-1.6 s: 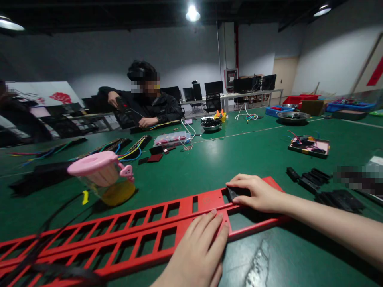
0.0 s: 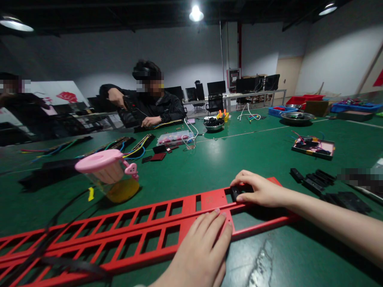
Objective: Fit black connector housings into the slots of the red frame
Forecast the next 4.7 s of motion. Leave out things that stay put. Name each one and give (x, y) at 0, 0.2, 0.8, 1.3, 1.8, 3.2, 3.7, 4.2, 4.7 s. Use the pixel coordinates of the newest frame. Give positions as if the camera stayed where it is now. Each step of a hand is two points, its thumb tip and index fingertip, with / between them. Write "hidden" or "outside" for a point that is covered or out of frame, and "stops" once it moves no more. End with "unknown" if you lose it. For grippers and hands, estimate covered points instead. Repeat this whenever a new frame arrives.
right hand: (238, 200)/(231, 190) (239, 201)/(233, 188) (239, 201)/(232, 188) (239, 204)/(231, 197) (240, 198)/(239, 197) (238, 202)/(227, 185) (236, 202)/(225, 186) (236, 205)/(225, 188) (239, 225)/(228, 186)

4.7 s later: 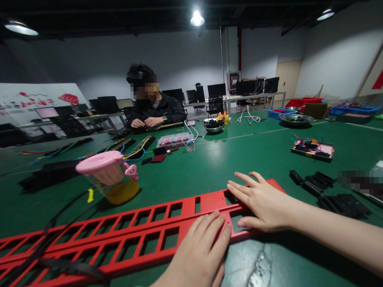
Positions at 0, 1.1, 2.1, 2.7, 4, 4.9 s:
right hand: (237, 227)/(227, 188) (237, 206)/(231, 195) (238, 198)/(235, 199) (238, 203)/(239, 210) (239, 193)/(227, 190) (240, 194)/(232, 184)

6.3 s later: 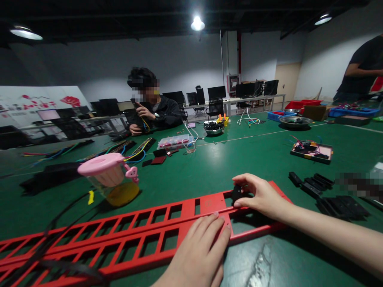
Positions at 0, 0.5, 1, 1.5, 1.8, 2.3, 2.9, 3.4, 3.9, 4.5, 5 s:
left hand: (212, 262)/(233, 232) (211, 260)/(233, 231) (211, 260)/(232, 231) (210, 260)/(233, 231) (210, 259)/(232, 230) (210, 261)/(233, 230) (212, 260)/(232, 230) (212, 259)/(233, 228) (214, 261)/(234, 231) (211, 263)/(233, 231) (211, 253)/(232, 227)
right hand: (235, 204)/(232, 183) (238, 206)/(228, 186) (236, 205)/(228, 187) (237, 206)/(229, 189) (239, 208)/(231, 187) (240, 208)/(231, 188) (241, 206)/(233, 187) (240, 206)/(233, 188) (239, 208)/(233, 189) (239, 207)/(232, 190) (235, 205)/(226, 193)

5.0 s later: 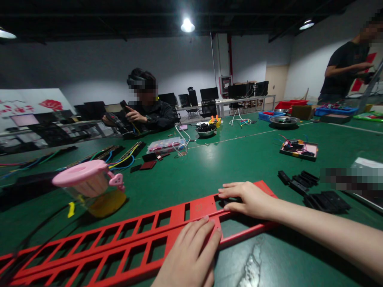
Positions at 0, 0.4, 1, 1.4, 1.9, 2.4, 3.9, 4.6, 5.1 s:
black connector housing: (284, 177) (284, 177) (280, 176) (242, 184) (231, 197) stops
left hand: (201, 262)/(222, 233) (198, 267)/(223, 236) (200, 270)/(223, 237) (200, 271)/(221, 237) (202, 271)/(223, 236) stops
right hand: (225, 210)/(217, 197) (231, 209)/(220, 201) (291, 183)/(277, 179) (245, 187)/(238, 180) (236, 205)/(225, 191) (233, 207)/(224, 198) (232, 210)/(223, 202) (233, 209)/(223, 201) (287, 178)/(276, 175)

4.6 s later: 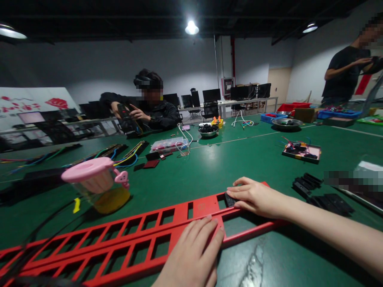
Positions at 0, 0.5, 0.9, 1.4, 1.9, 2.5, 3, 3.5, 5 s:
black connector housing: (301, 190) (295, 185) (290, 182) (286, 179) (241, 193) (246, 181) (246, 184) (241, 190) hidden
right hand: (236, 208)/(225, 200) (290, 179)/(279, 176) unknown

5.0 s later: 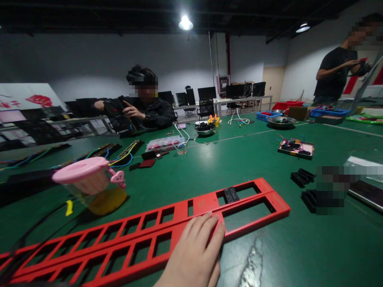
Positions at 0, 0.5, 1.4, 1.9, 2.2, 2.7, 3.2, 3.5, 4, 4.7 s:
black connector housing: hidden hidden (241, 184) (239, 188) (240, 192) (240, 192) (240, 193) (240, 194) (251, 182) (252, 209)
left hand: (207, 257)/(226, 227) (211, 257)/(227, 228) (209, 265)/(227, 232) (208, 261)/(227, 230) (209, 260)/(227, 230) (209, 261)/(227, 230) (209, 263)/(228, 231) (208, 263)/(227, 230) (215, 252)/(212, 218) (211, 253)/(215, 224)

